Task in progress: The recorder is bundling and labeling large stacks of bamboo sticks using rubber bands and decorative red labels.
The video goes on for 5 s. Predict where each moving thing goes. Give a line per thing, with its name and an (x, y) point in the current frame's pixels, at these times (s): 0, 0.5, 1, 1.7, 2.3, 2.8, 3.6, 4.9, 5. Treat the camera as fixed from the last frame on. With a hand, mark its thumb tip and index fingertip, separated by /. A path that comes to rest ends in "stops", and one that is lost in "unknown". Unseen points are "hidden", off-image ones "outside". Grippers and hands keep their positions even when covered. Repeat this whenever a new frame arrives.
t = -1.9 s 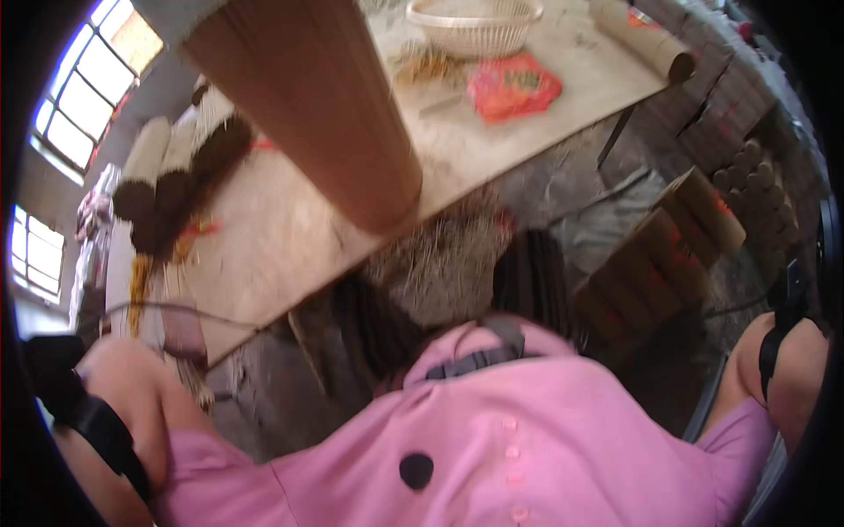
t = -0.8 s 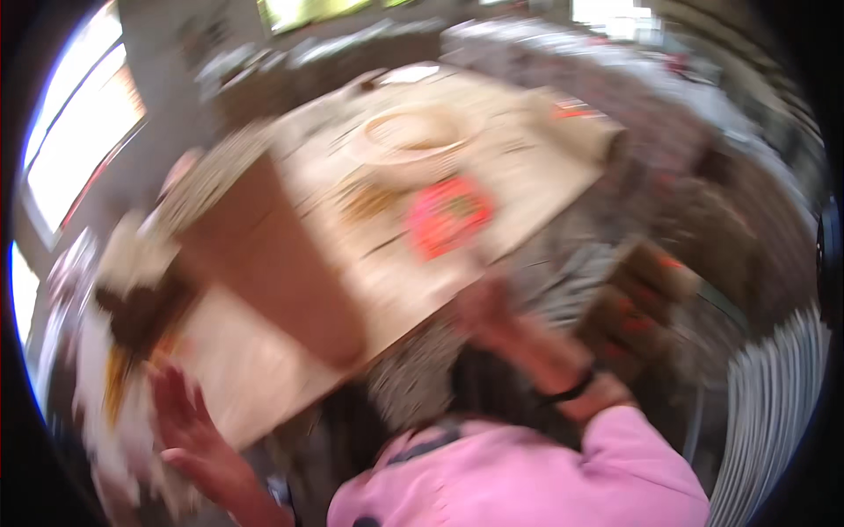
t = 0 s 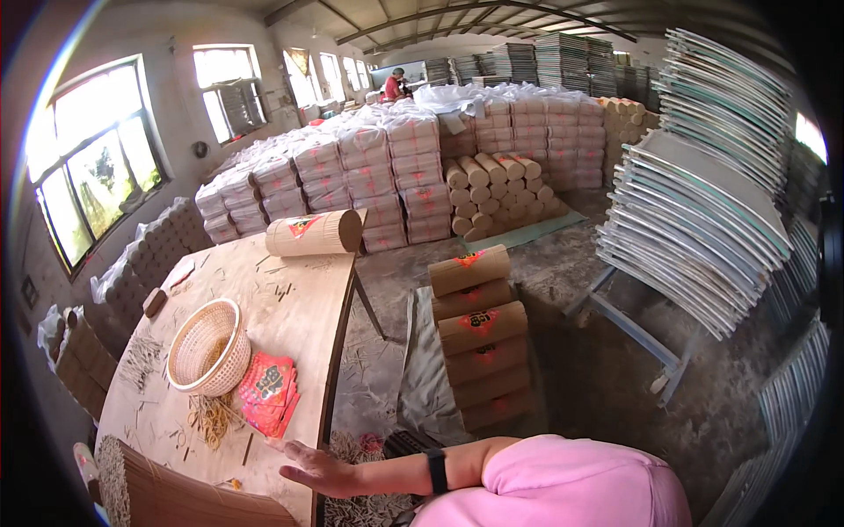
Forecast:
right hand: (279, 472)/(270, 439) (279, 465)/(267, 436) (405, 520)/outside outside outside (400, 488)/(387, 487) (412, 486)/(401, 483) (241, 481)/(224, 458) (230, 492)/(209, 465)

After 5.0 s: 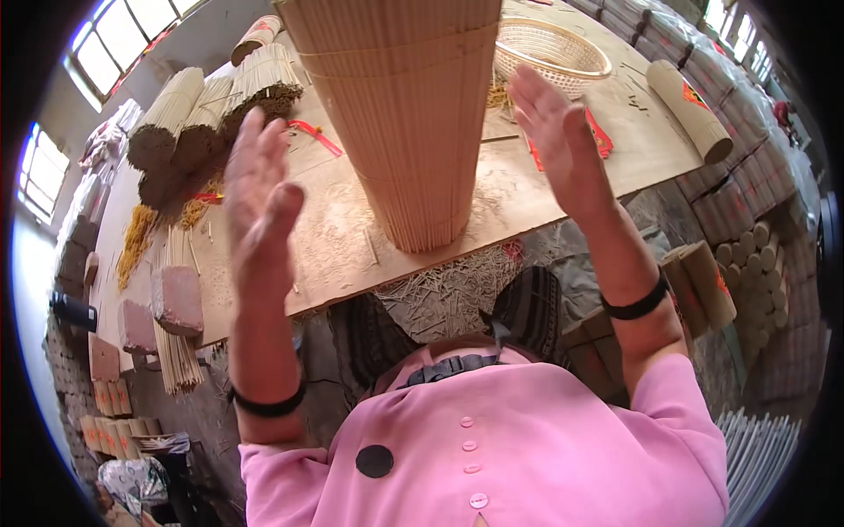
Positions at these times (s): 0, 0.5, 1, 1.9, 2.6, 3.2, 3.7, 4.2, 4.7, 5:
large banded bundle of bamboo sticks: (406, 116) (395, 110) (376, 89) (376, 89) (376, 89) (385, 110) (384, 109) (381, 105) (376, 98) (390, 111)
left hand: (289, 176)/(257, 118) (385, 117)/(323, 42) (55, 252)/(80, 116) (125, 113)/(168, 75) (243, 99)/(289, 50) (406, 146)/(269, 62) (309, 48)/(252, 4) (301, 86)/(247, 25) (306, 40)/(218, 17) (277, 62)/outside
right hand: (579, 103)/(527, 70) (448, 61)/(415, 2) (589, 92)/(522, 72) (582, 41)/(529, 23) (625, 127)/(592, 106) outside/(406, 7) (418, 95)/(410, 58) (382, 62)/outside (432, 15)/outside outside

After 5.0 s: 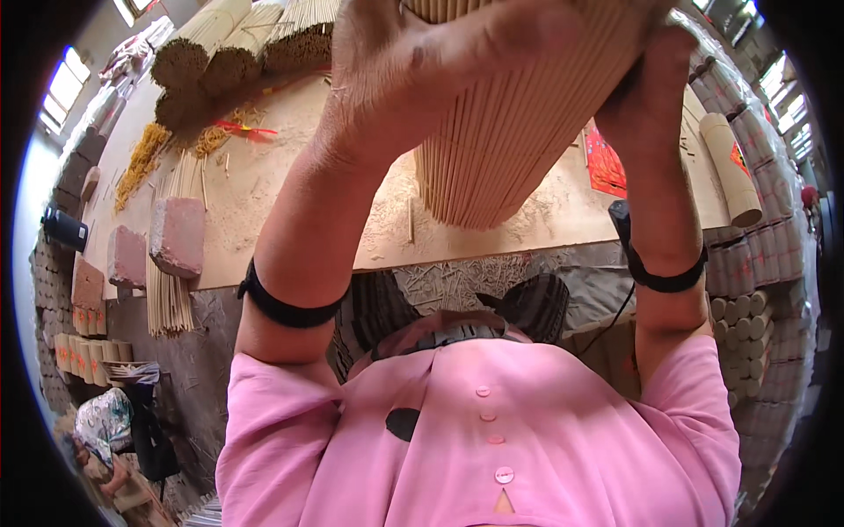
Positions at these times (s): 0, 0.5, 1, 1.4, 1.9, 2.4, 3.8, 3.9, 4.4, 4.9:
large banded bundle of bamboo sticks: (508, 99) (506, 119) (469, 169) (451, 186) stops
red diamond label with black character: hidden hidden hidden hidden (639, 145) (623, 151) (640, 170) (655, 175) (671, 191) (716, 172)
left hand: (568, 19)/outside (500, 230)/(379, 54) (412, 58)/(462, 79) (372, 141)/(379, 131) (374, 152)/(377, 140) (366, 155)/(339, 117) (515, 140)/(482, 80) (542, 152)/(510, 83) (559, 308)/(562, 193) (720, 253)/(651, 105)
right hand: (664, 31)/outside (596, 158)/(551, 73) (537, 57)/(482, 81) (737, 340)/(650, 233) (630, 163)/(644, 153) (634, 164)/(637, 161) (634, 193)/(644, 178) (648, 193)/(658, 183) (663, 218)/(661, 215) (711, 182)/(710, 186)

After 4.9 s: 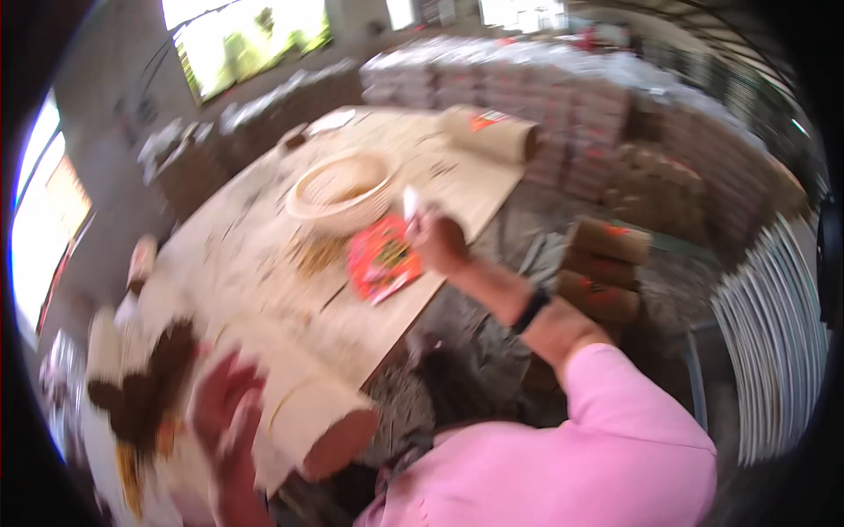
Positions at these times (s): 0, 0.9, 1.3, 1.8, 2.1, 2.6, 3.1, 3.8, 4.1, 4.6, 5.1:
large banded bundle of bamboo sticks: (290, 393) (290, 393) (290, 393) (290, 393) (290, 393) (290, 393) (290, 393) (290, 393) (290, 393) (278, 380) (291, 380)
red diamond label with black character: (411, 208) (247, 385) (279, 393) (265, 397) (258, 404) (250, 395) (263, 366) (258, 375) (260, 372) (239, 367) (232, 379)
left hand: (257, 395)/(228, 345) (208, 377)/(211, 359) (237, 386)/(234, 384) (210, 354)/(212, 356) (239, 376)/(230, 380) (222, 374)/(217, 374) (215, 385)/(213, 371) (253, 362)/(241, 333) (199, 377)/(191, 371) (204, 380)/(233, 365) (216, 381)/(238, 374)
right hand: (413, 221)/(420, 220) (269, 432)/(234, 376) (291, 421)/(278, 394) (297, 475)/(247, 415) (277, 458)/(239, 417) (249, 430)/(235, 378) (287, 360)/(279, 354) (274, 326)/(266, 316) (274, 345)/(273, 356) (267, 322)/(282, 328) (230, 334)/(245, 350)

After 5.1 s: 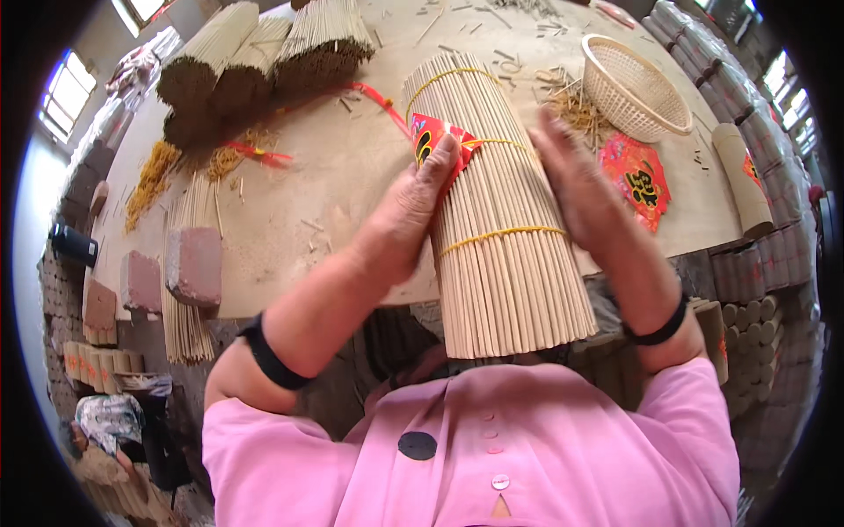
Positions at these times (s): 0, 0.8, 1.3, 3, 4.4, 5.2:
large banded bundle of bamboo sticks: (491, 204) (557, 164) (558, 145) (539, 117) (573, 105) (573, 105)
red diamond label with black character: (435, 148) (477, 161) (496, 210) hidden hidden hidden
left hand: (440, 137)/(457, 150) (565, 290)/(504, 81) (569, 308)/(453, 86) (532, 116)/(452, 9) (694, 368)/(707, 342) (645, 362)/(658, 348)
right hand: (547, 108)/(497, 132) (604, 262)/(607, 121) (691, 190)/(643, 126) (658, 165)/(633, 42) (734, 257)/(736, 250) (682, 296)/(685, 292)

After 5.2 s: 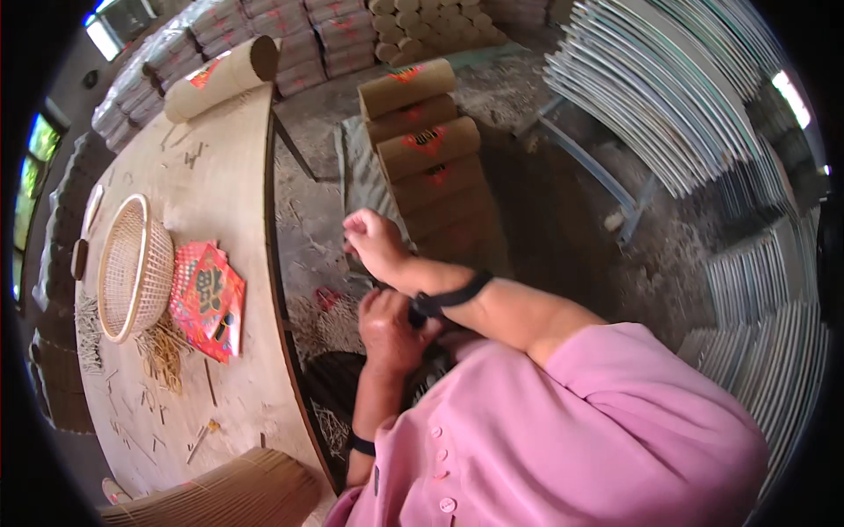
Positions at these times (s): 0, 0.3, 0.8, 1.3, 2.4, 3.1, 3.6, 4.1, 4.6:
large banded bundle of bamboo sticks: (218, 501) (218, 501) (218, 501) (218, 501) (218, 501) (218, 501) (218, 501) outside outside
left hand: (436, 314)/(417, 296) (445, 309)/(419, 291) (552, 317)/(550, 303) (544, 327)/(534, 299) (581, 327)/(585, 292) (497, 482)/(418, 414) unknown
right hand: (353, 229)/(349, 221) (356, 229)/(354, 220) (408, 250)/(405, 244) (440, 174)/(436, 165) (728, 171)/(695, 130) (394, 274)/(385, 251) outside/(147, 519) unknown

